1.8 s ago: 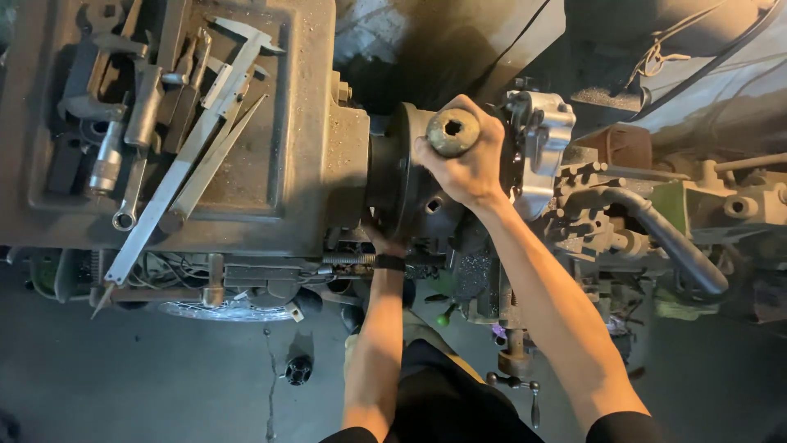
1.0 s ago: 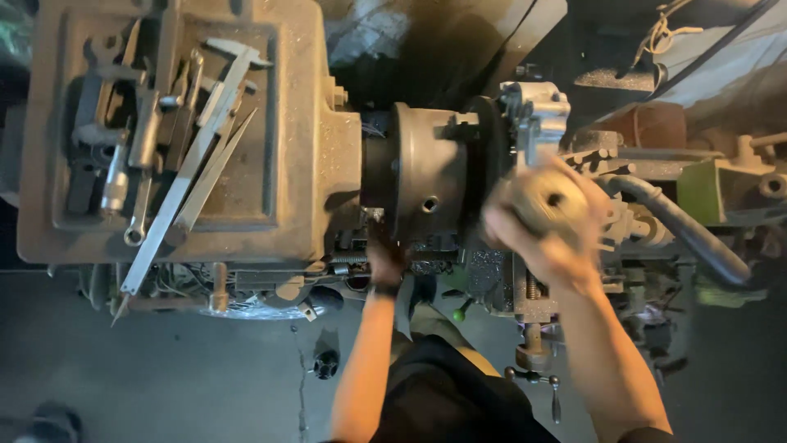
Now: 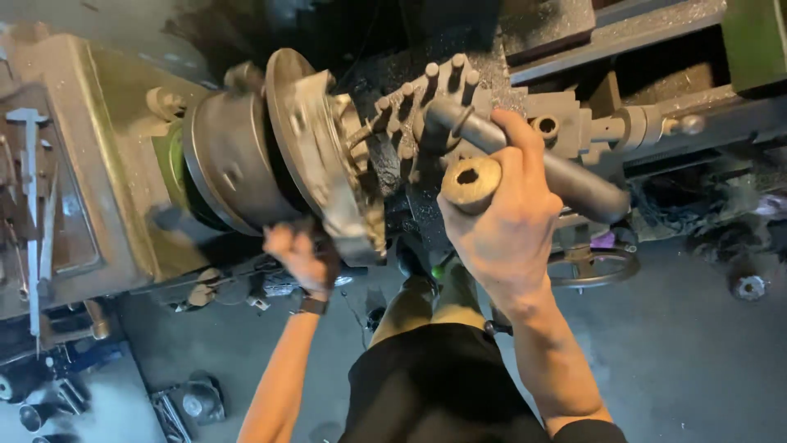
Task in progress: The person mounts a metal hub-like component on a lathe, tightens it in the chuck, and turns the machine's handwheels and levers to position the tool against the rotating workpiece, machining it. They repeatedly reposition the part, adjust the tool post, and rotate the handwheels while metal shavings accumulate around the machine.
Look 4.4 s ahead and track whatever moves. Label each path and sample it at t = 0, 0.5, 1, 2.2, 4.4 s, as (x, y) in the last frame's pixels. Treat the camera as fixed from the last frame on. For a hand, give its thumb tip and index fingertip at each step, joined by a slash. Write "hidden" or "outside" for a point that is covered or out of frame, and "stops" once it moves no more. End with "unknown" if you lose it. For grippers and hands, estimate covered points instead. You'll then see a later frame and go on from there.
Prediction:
hollow brass cylinder: (471, 185) (474, 184) (469, 186) (472, 252) hidden
round steel lathe chuck: (234, 160) (244, 162) (230, 149) (274, 168) (253, 172)
aluminium casing on a round plate: (330, 160) (317, 105) (310, 144) (355, 138) (332, 155)
left hand: (318, 234)/(312, 222) (216, 152)/(221, 144) (197, 145)/(193, 144) (287, 248)/(290, 237) (214, 139)/(214, 145)
right hand: (444, 186)/(481, 156) (447, 187)/(483, 163) (447, 177)/(481, 165) (415, 219)/(445, 201) (401, 331)/(418, 336)

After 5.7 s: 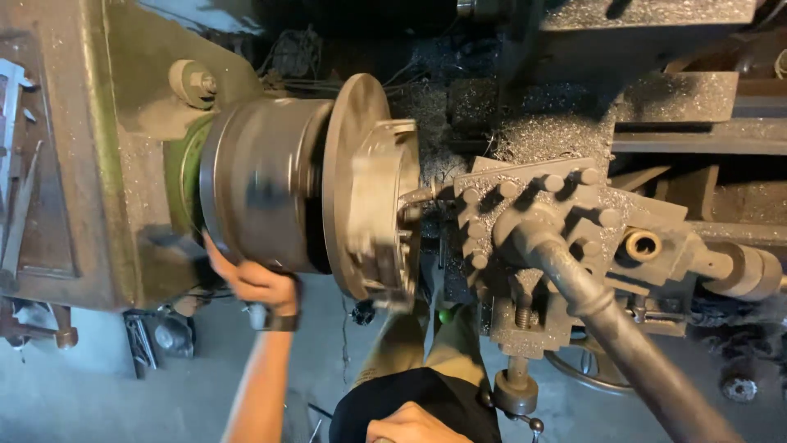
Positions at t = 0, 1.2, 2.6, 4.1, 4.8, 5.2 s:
hollow brass cylinder: hidden outside (72, 121) outside outside outside
round steel lathe chuck: (261, 185) (267, 194) (217, 228) (227, 242) (254, 211) (180, 285)
aluminium casing on a round plate: (379, 203) (376, 222) (296, 308) (338, 290) (350, 196) (294, 361)
left hand: (243, 263)/(209, 237) (242, 257)/(210, 236) (313, 195)/(333, 168) (231, 135)/(231, 148) (265, 69)/(251, 76) (263, 202)/(233, 176)
right hand: outside outside (68, 136)/(65, 126) outside outside outside

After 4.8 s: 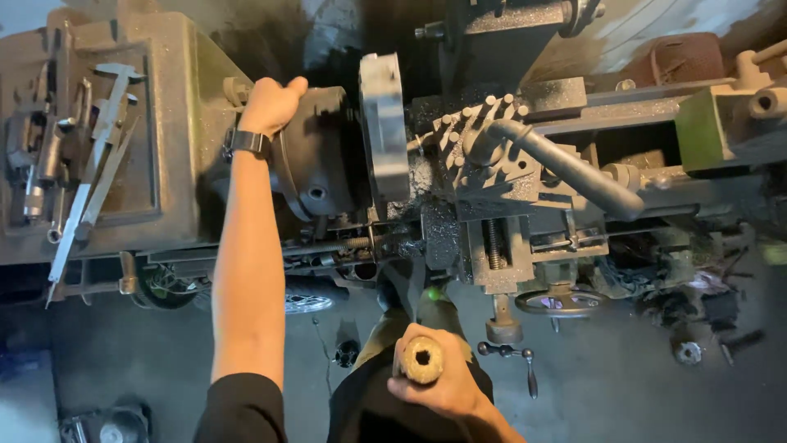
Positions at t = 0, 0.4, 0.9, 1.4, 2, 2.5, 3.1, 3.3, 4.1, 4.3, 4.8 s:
hollow brass cylinder: (422, 361) (404, 353) (384, 318) (297, 76) (210, 16) (276, 168) (458, 382) (449, 379) (511, 347) (503, 345) (334, 250)
round steel lathe chuck: (314, 154) (321, 125) (299, 119) (283, 145) (273, 151) (209, 135) (294, 148) (302, 147) (287, 178) stops
aluminium casing on a round plate: (385, 129) (399, 141) (374, 116) (346, 170) (331, 170) (260, 112) (371, 141) (379, 131) (369, 153) stops
left hand: (302, 88)/(285, 99) (303, 172)/(282, 153) (285, 110)/(268, 87) (312, 216)/(327, 197) (319, 202)/(324, 187) (325, 252)/(327, 233) (336, 70)/(327, 72) (338, 152)/(323, 134) (463, 333)/(469, 327) (485, 330)/(491, 324) (348, 254)/(336, 258)
right hand: (391, 387)/(406, 368) (375, 380)/(389, 361) (355, 345)/(368, 328) (258, 93)/(283, 95) (191, 42)/(199, 34) (274, 204)/(299, 181) (424, 400)/(439, 382) (419, 399)/(434, 382) (505, 343)/(494, 337) (492, 360)/(493, 340) (475, 384)/(467, 372)

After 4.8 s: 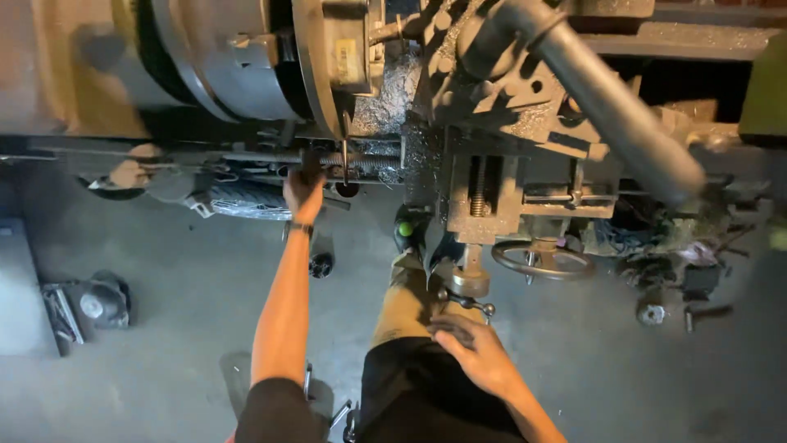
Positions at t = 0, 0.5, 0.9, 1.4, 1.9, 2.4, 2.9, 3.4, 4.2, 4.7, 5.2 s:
hollow brass cylinder: (310, 166) (346, 138) (333, 133) (317, 128) stops
round steel lathe chuck: (228, 55) (228, 55) (228, 55) (228, 55) (228, 55) (228, 55) (228, 55) outside (192, 33) stops
aluminium casing on a round plate: (342, 52) (342, 52) (342, 52) (342, 52) (342, 52) (342, 52) (342, 52) outside (329, 111) stops
large spoked carriage handwheel: (542, 260) (542, 260) (530, 239) (535, 245) (552, 249) stops
cross-slide ball crank with dial: (466, 300) (466, 300) (466, 300) (466, 300) (496, 301) (490, 323) (462, 302) (462, 302) (462, 302) (498, 308) (503, 300)
lathe carriage with tool post: (498, 55) (498, 55) (444, 30) (464, 32) (493, 32) (528, 50) stops
small metal control lever: hidden hidden hidden hidden hidden hidden (263, 205) (219, 187) (219, 192) (205, 186) (205, 186)
left hand: (325, 173)/(312, 176) (359, 152)/(345, 137) (431, 279)/(415, 268) (461, 305)/(447, 292) (473, 306)/(462, 293) (460, 288)/(448, 273) (283, 225)/(295, 222) (236, 189)/(255, 186) (235, 185)/(261, 181) (440, 283)/(429, 268) (472, 283)/(438, 255)
right hand: (441, 335)/(435, 320) (565, 313)/(558, 310) (525, 265)/(537, 260) (552, 271)/(545, 273) (547, 252)/(541, 261) (633, 290)/(625, 287) (253, 175)/(245, 153) outside (305, 296)/(295, 267) (550, 310)/(544, 298) (573, 285)/(565, 275)

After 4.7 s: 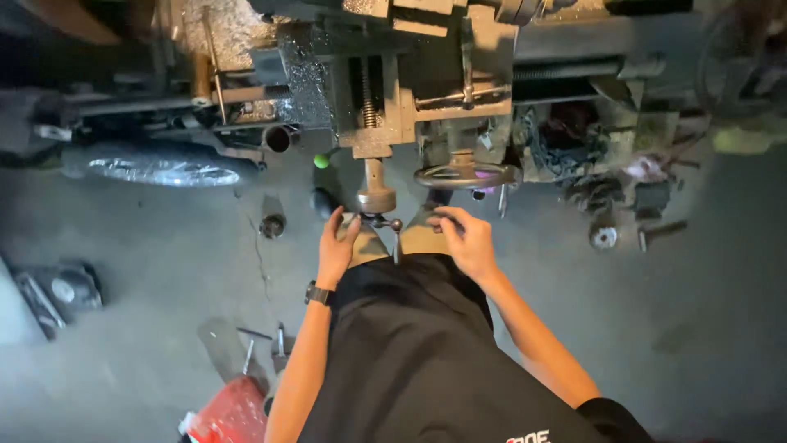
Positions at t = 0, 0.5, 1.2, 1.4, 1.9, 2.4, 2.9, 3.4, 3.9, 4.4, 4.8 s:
T-handle socket wrench: (467, 74) (467, 74) (467, 74) (467, 74) (467, 74) (467, 74) (495, 81) (594, 60) outside outside outside
cross-slide ball crank with dial: (376, 219) (383, 212) (385, 218) (386, 218) (380, 201) (381, 195) (411, 197) (409, 187) (419, 183) stops
left hand: (351, 221)/(344, 211) (385, 219)/(353, 198) (386, 220)/(353, 199) (380, 216)/(368, 202) (385, 215)/(371, 212) (381, 216)/(377, 224) (404, 215)/(392, 200) (397, 223)/(374, 201) (406, 230)/(377, 204) stops
right hand: (441, 221)/(436, 212) (477, 204)/(471, 196) (484, 204)/(477, 195) (481, 206)/(475, 197) (471, 207)/(467, 200) (442, 213)/(440, 206) (484, 114)/(482, 89) (589, 78)/(590, 71) outside outside outside

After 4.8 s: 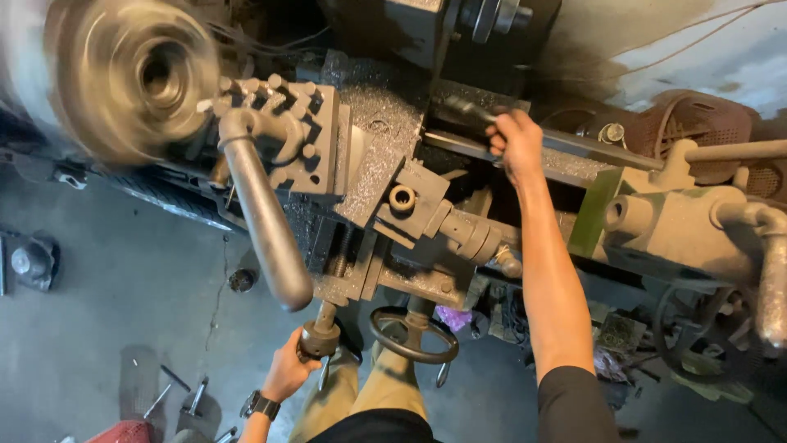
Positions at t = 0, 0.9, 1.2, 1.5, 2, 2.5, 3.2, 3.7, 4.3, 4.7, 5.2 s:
T-handle socket wrench: (480, 114) (419, 279) (390, 283) (390, 283) (390, 283) (390, 283) (390, 283) (390, 283) (390, 283) (390, 283) (418, 271)
large spoked carriage handwheel: (413, 335) (413, 335) (413, 335) (413, 335) (413, 335) (399, 316) (405, 321) (420, 313) (412, 301) (397, 325) (397, 325)
cross-slide ball crank with dial: (316, 348) (325, 339) (335, 332) (328, 342) (315, 336) (314, 329) (313, 340) (299, 343) (303, 326) (315, 328) (314, 316)
lathe carriage with tool post: (280, 133) hidden hidden hidden (330, 162) (313, 123) (301, 119) (308, 109) (307, 95) (316, 167) (316, 167)
left hand: (319, 364)/(311, 327) (319, 338)/(329, 337) (328, 351)/(324, 346) (326, 354)/(331, 355) (304, 344)/(304, 352) (325, 350)/(320, 356) (308, 348)/(300, 350) (298, 353)/(296, 345) (305, 332)/(299, 337) (322, 338)/(305, 313) (330, 317)/(319, 309)
right hand: (502, 122)/(495, 116) (412, 298)/(415, 282) (373, 365)/(374, 357) (376, 383)/(378, 379) (459, 377)/(457, 376) (452, 351)/(434, 353) (425, 351)/(413, 354) (429, 313)/(423, 303) (439, 326)/(447, 329) (423, 313)/(420, 297) (415, 282)/(423, 272)

